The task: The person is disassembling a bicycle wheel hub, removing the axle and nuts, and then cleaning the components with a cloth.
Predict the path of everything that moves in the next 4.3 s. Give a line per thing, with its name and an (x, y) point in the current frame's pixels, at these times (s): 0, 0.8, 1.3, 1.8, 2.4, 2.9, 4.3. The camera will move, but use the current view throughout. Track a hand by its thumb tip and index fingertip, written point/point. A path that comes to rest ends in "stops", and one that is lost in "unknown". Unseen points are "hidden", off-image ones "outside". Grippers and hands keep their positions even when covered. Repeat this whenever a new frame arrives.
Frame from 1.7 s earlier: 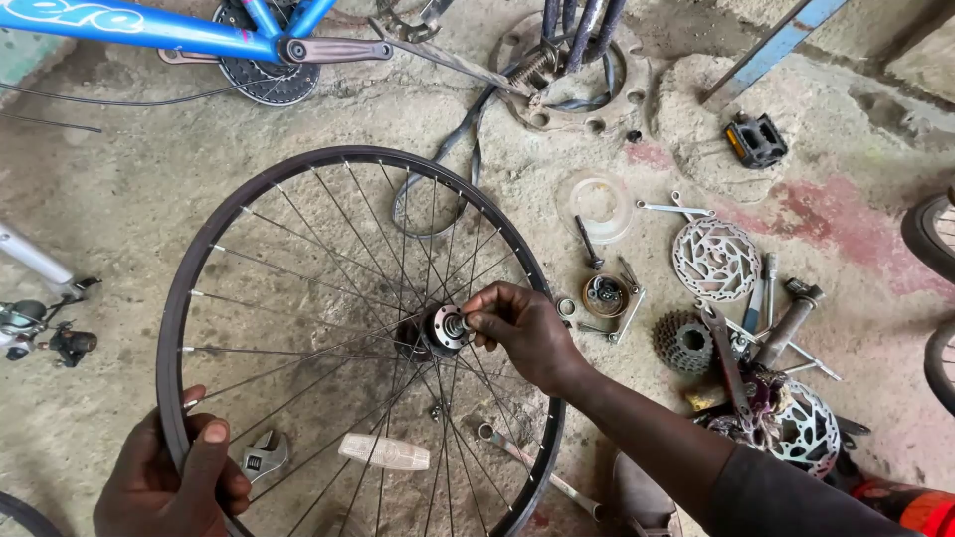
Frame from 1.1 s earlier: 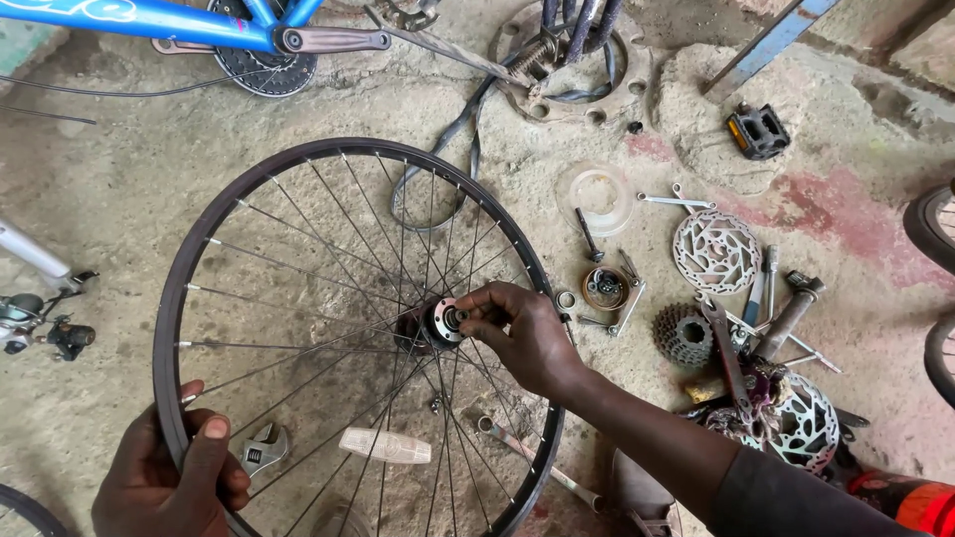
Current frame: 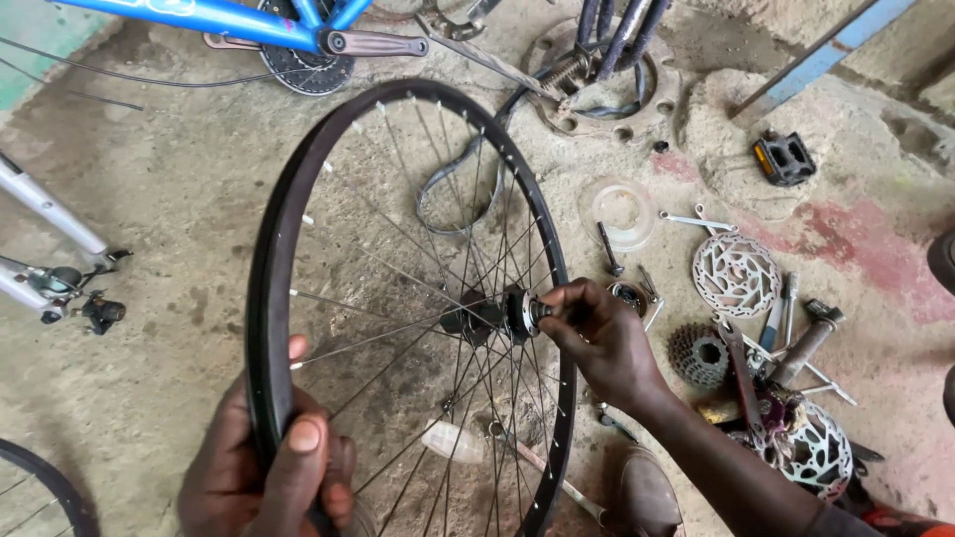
black spoked bicycle wheel: (425, 321) (431, 312) (395, 316) (394, 322) (440, 324) (434, 320) (456, 321)
left hand: (318, 430)/(305, 354) (408, 514)/(391, 407) (388, 292)/(420, 277) (406, 297)/(428, 286) (408, 300)/(431, 297) (416, 309)/(432, 312) (392, 289)/(429, 312)
right hand: (544, 330)/(545, 303) (528, 330)/(529, 306) (525, 335)/(526, 314) (549, 330)/(535, 316) (541, 335)/(528, 369) (543, 334)/(536, 368) (534, 346)/(534, 327)

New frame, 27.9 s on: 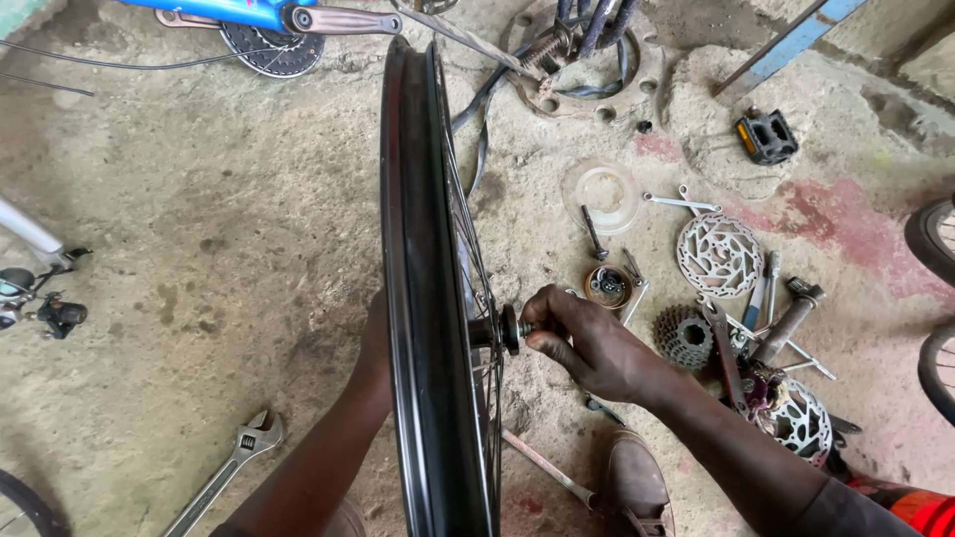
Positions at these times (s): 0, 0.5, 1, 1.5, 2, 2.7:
black spoked bicycle wheel: (445, 316) (439, 316) (460, 313) (481, 319) (491, 319) (468, 320)
right hand: (534, 335)/(535, 336) (532, 333)/(529, 333) (545, 347)/(533, 341) (518, 396)/(500, 381) (533, 341)/(518, 337) (528, 311)/(525, 354)

